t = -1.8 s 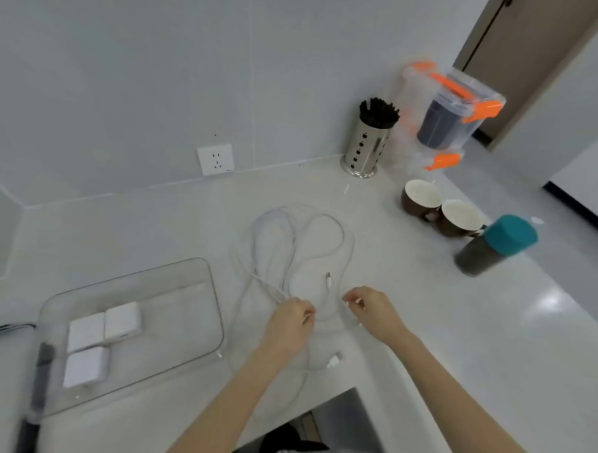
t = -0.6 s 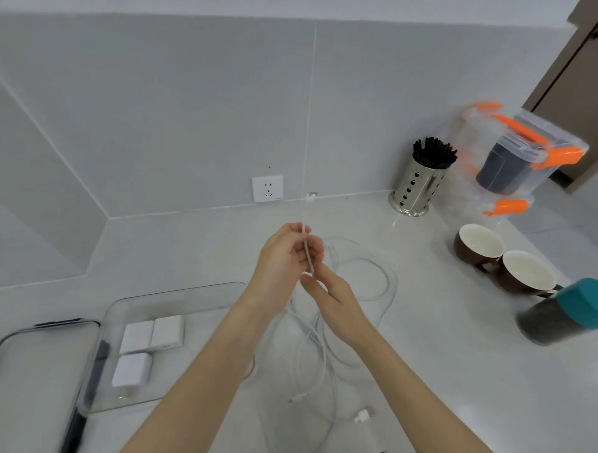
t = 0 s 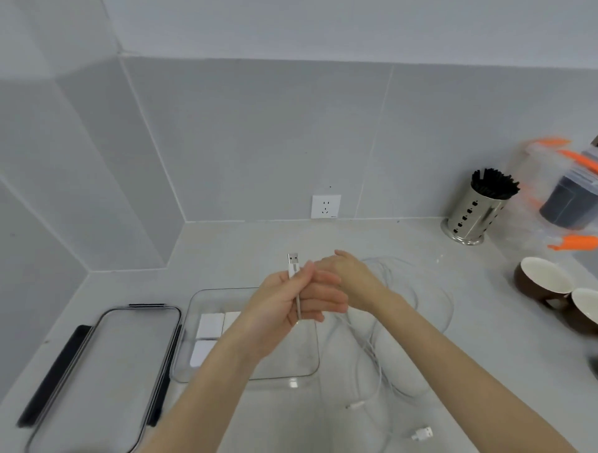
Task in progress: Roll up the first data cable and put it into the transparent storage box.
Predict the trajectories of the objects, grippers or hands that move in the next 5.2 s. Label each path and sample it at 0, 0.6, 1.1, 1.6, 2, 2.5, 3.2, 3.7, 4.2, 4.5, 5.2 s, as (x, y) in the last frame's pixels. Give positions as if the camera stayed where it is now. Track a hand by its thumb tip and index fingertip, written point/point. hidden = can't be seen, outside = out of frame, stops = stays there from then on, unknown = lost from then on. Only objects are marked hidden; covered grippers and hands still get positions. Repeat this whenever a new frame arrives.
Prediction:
white data cable: (322, 304) (250, 272) (238, 287) (237, 287) (252, 303) (233, 272) (247, 286) (258, 301) (242, 276) (234, 267) (241, 301)
left hand: (316, 263)/(343, 284) (233, 269)/(221, 291) (238, 259)/(264, 266) (233, 249)/(265, 258) (256, 278)/(277, 285) (223, 239)/(253, 242) (240, 266)/(264, 267) (258, 276)/(280, 299) (233, 257)/(255, 256) (230, 236)/(258, 238) (243, 285)/(241, 308)
right hand: (311, 273)/(308, 280) (268, 262)/(265, 272) (242, 254)/(230, 255) (252, 307)/(251, 301) (256, 259)/(270, 276) (252, 314)/(256, 321) (252, 295)/(239, 275) (277, 294)/(286, 309) (244, 283)/(246, 296) (246, 303)/(252, 329) (246, 306)/(260, 314)

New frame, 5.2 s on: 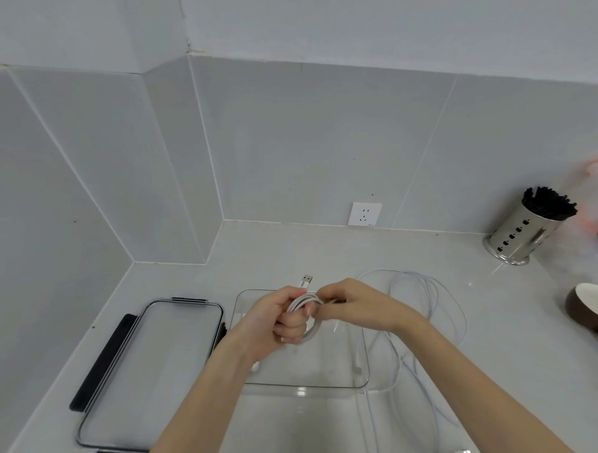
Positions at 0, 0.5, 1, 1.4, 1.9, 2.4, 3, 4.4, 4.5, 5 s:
white data cable: (306, 306) (312, 317) (300, 307) (304, 306) (307, 312) (315, 330) (309, 324) (315, 317) (313, 312) (317, 315)
left hand: (306, 290)/(310, 314) (300, 283)/(299, 311) (275, 271)/(289, 305) (277, 275)/(302, 311) (281, 280)/(304, 310) (297, 290)/(314, 319) (297, 291)/(298, 325) (301, 302)/(313, 312) (294, 298)/(306, 309) (299, 301)/(311, 315)
right hand: (309, 311)/(324, 321) (313, 311)/(323, 321) (353, 304)/(321, 284) (332, 280)/(336, 292) (315, 309)/(301, 312) (305, 299)/(297, 288) (337, 274)/(332, 278) (323, 294)/(310, 293) (331, 296)/(318, 287) (324, 310)/(315, 304)

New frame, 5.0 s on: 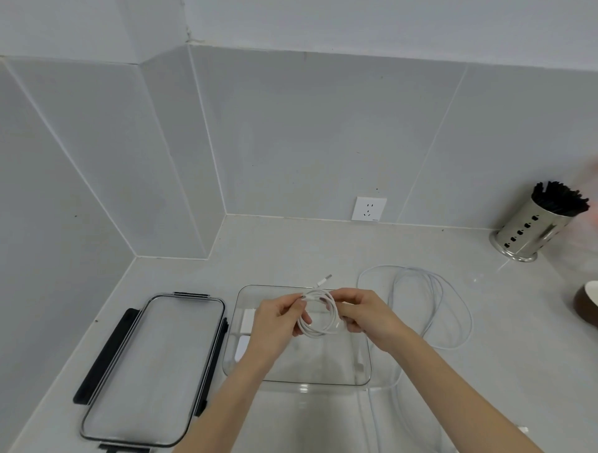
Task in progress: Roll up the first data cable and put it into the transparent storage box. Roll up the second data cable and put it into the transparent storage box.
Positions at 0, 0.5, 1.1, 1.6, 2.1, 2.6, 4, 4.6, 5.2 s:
white data cable: (319, 312) (318, 312) (315, 321) (325, 331) (329, 330) (322, 324) stops
white data cable: (414, 314) (414, 314) (414, 314) (414, 314) (414, 314) (414, 314) (407, 324) (406, 333) (406, 333)
left hand: (301, 298)/(313, 312) (305, 299)/(313, 311) (306, 301)/(307, 322) (319, 312)/(327, 323) (324, 313)/(333, 320) (307, 317)/(312, 325) (400, 325)/(403, 323) (442, 419)/(427, 419) (429, 406)/(430, 409)
right hand: (326, 307)/(318, 301) (304, 313)/(330, 258) (313, 298)/(303, 293) (317, 308)/(313, 294) (334, 316)/(333, 314) (343, 312)/(338, 303) (441, 310)/(432, 306) (452, 409)/(451, 412) (451, 421)/(449, 413)

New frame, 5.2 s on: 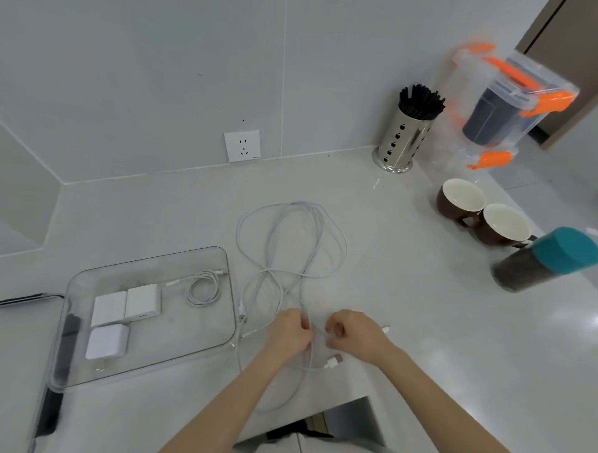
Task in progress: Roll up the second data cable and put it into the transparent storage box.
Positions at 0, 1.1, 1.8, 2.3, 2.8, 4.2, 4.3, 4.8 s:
white data cable: (285, 271) (278, 266) (294, 259) (296, 259) (288, 254) (237, 229) (228, 224) (165, 225)
left hand: (307, 334)/(308, 336) (280, 319)/(270, 312) (302, 273)/(297, 275) (328, 308)/(322, 309) (301, 293)/(300, 293) (206, 218)/(207, 234) (202, 207)/(206, 215) (115, 139)/(132, 142)
right hand: (328, 340)/(328, 332) (335, 312)/(332, 311) (320, 267)/(306, 278) (293, 247)/(289, 258) (284, 255)/(282, 254) (253, 196)/(221, 205) (232, 199)/(206, 209) (168, 259)/(165, 252)

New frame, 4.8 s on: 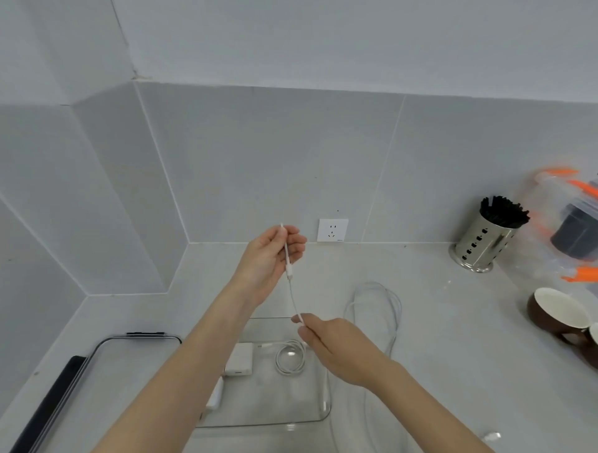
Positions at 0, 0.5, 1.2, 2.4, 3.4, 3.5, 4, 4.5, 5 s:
white data cable: (293, 294) (321, 286) (285, 294) (307, 302) (278, 293) (289, 304) (306, 302) (282, 295) (310, 327)
left hand: (285, 228)/(300, 232) (324, 279)/(337, 307) (289, 253)/(298, 266) (304, 277)/(306, 299) (262, 250)/(275, 264) (283, 260)/(291, 279) (301, 270)/(305, 291) (273, 256)/(282, 269) (317, 307)/(319, 323)
right hand: (301, 324)/(291, 317) (331, 269)/(332, 260) (295, 309)/(285, 305) (312, 303)/(311, 305) (294, 312)/(295, 319) (292, 304)/(294, 311) (311, 278)/(312, 283) (294, 324)/(291, 330) (307, 297)/(310, 295)

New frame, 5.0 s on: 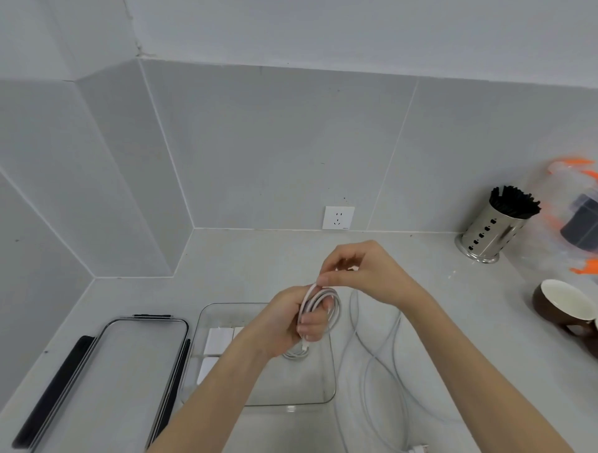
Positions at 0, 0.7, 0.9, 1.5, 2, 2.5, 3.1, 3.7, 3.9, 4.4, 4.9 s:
white data cable: (319, 311) (327, 301) (327, 303) (316, 305) (315, 299) (316, 305) (313, 308) (314, 307) (320, 307) (313, 305) (313, 307)
left hand: (326, 292)/(327, 308) (326, 303)/(316, 303) (316, 299)/(308, 312) (301, 288)/(304, 314) (298, 282)/(296, 301) (301, 292)/(297, 308) (297, 295)/(301, 318) (299, 290)/(300, 316) (302, 291)/(312, 318) (285, 293)/(292, 292) (299, 286)/(315, 303)
right hand: (316, 282)/(320, 280) (333, 264)/(338, 287) (335, 266)/(339, 288) (327, 280)/(322, 287) (328, 275)/(310, 292) (323, 314)/(306, 294) (318, 293)/(316, 286) (335, 288)/(333, 290) (332, 289)/(326, 291) (325, 285)/(317, 285) (321, 295)/(322, 287)

